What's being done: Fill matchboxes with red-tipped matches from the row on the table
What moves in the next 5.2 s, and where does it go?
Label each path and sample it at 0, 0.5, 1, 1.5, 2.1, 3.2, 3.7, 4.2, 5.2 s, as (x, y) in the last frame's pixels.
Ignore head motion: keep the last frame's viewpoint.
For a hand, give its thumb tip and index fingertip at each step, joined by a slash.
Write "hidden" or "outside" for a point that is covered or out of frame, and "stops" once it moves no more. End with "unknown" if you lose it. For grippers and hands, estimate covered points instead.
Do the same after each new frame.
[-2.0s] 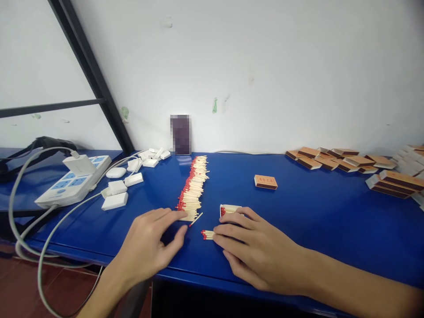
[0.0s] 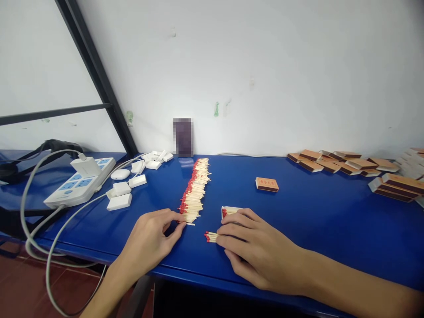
bunch of red-tipped matches: (212, 238) (213, 237) (214, 237) (220, 238) (220, 238) (219, 238) (219, 238) (219, 238) (266, 232)
small bunch of red-tipped matches: hidden hidden hidden (187, 223) (187, 224) (187, 227) (188, 226) (188, 230) (224, 238)
left hand: (182, 222)/(186, 223) (188, 229)/(193, 229) (175, 232)/(180, 239) (180, 226)/(186, 222) (181, 227)/(186, 225) (182, 228)/(186, 228) (183, 228)/(186, 224) (181, 228)/(185, 229) (216, 239)/(211, 238)
right hand: (226, 248)/(216, 248) (226, 249)/(216, 248) (227, 247)/(217, 249) (234, 247)/(222, 249) (232, 245)/(224, 249) (232, 245)/(225, 251) (232, 243)/(224, 250) (231, 245)/(225, 250) (276, 232)/(268, 237)

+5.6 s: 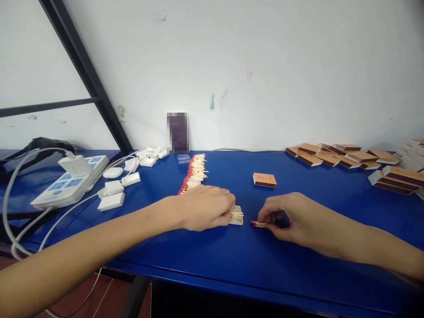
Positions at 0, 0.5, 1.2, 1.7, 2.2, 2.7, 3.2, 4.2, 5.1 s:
bunch of red-tipped matches: (260, 224) (248, 210) (258, 221) (231, 212) (230, 212) hidden hidden hidden hidden
left hand: (226, 213)/(223, 214) (193, 218)/(189, 218) (181, 223)/(177, 229) (181, 227)/(183, 228) (176, 224)/(182, 224) (177, 226)/(183, 224) (177, 226)/(186, 221) (176, 227)/(185, 217) (177, 226)/(185, 222)
right hand: (272, 224)/(261, 227) (254, 209)/(246, 213) (260, 221)/(269, 228) (236, 213)/(244, 216) (240, 216)/(235, 211) (237, 212)/(233, 208) (247, 216)/(237, 213) (250, 214)/(242, 217) (249, 216)/(240, 217)

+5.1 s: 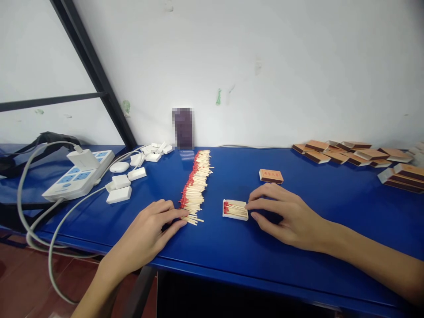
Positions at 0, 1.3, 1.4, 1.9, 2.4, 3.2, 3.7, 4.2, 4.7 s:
left hand: (185, 220)/(191, 216) (187, 225)/(191, 217) (188, 224)/(191, 219) (188, 224)/(191, 220) (188, 223)/(192, 218) (181, 229)/(189, 221) (188, 223)/(189, 226) (186, 222)/(187, 225) (193, 223)/(189, 227)
right hand: (256, 212)/(247, 212) (254, 218)/(236, 210) (250, 229)/(231, 221) (222, 240)/(205, 227) (217, 241)/(199, 225) (240, 216)/(230, 200) (247, 221)/(234, 209) (252, 225)/(235, 212) (250, 226)/(233, 209)

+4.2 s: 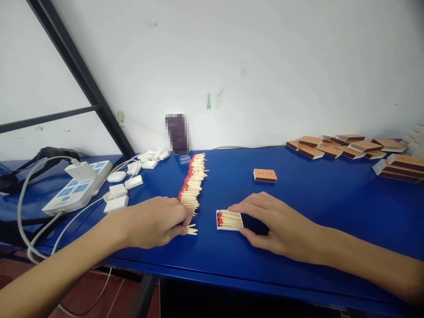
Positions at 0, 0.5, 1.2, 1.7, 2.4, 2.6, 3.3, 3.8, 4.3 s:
bunch of red-tipped matches: (191, 230) (194, 228) (229, 212) (227, 218) hidden hidden hidden hidden hidden
left hand: (181, 228)/(182, 231) (187, 229)/(185, 233) (224, 218)/(217, 218) (213, 202)/(211, 212) (212, 206)/(210, 209) (218, 200)/(216, 205) (218, 213)/(219, 208) (218, 213)/(218, 214) (218, 221)/(224, 216)
right hand: (245, 227)/(229, 214) (244, 228)/(226, 212) (245, 233)/(226, 202) (242, 232)/(228, 217) (244, 233)/(226, 224) (244, 232)/(227, 224) (245, 229)/(230, 219) stops

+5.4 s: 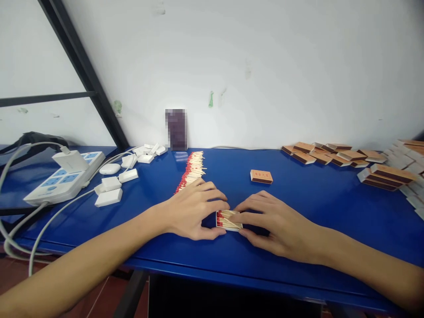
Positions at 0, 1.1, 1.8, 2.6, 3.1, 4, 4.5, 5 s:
white matchbox tray with matches: (229, 221) (227, 219) (227, 218) (226, 204) (227, 222) hidden hidden hidden
orange matchbox sleeve: (262, 177) (262, 177) (262, 177) (246, 201) (241, 219) (393, 161) (395, 165) (395, 165)
orange matchbox sleeve: (304, 157) (304, 157) (304, 157) (304, 157) (304, 157) (304, 157) (304, 157) (297, 165)
empty white matchbox tray: (109, 198) (109, 198) (109, 198) (109, 198) (109, 198) (109, 198) (109, 198) (119, 208)
left hand: (225, 232)/(229, 209) (223, 230)/(223, 215) (224, 229)/(224, 214) (223, 212)/(225, 198) (232, 236)/(232, 213) unknown
right hand: (244, 230)/(232, 227) (242, 226)/(222, 217) (243, 222)/(227, 208) (246, 211)/(236, 195) (241, 237)/(227, 213) (391, 160)/(383, 156) (338, 151)/(334, 141) unknown

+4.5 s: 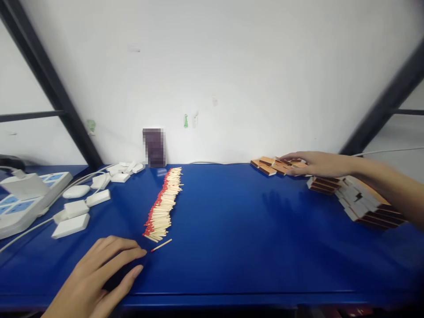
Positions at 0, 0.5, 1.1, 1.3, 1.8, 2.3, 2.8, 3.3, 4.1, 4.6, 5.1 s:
orange matchbox sleeve: (266, 168) (260, 177) (252, 192) stops
empty white matchbox tray: (71, 226) (84, 237) (99, 249) (140, 276) (203, 253) stops
single red-tipped match: (161, 246) (161, 246) (164, 245) (173, 244) (201, 213) (197, 221) (199, 220) (198, 222) (197, 222) (198, 224) hidden
loose bunch of red-tipped matches: hidden hidden hidden hidden (158, 235) (158, 235) (158, 235) (158, 235) (163, 234) (187, 227) (189, 225)

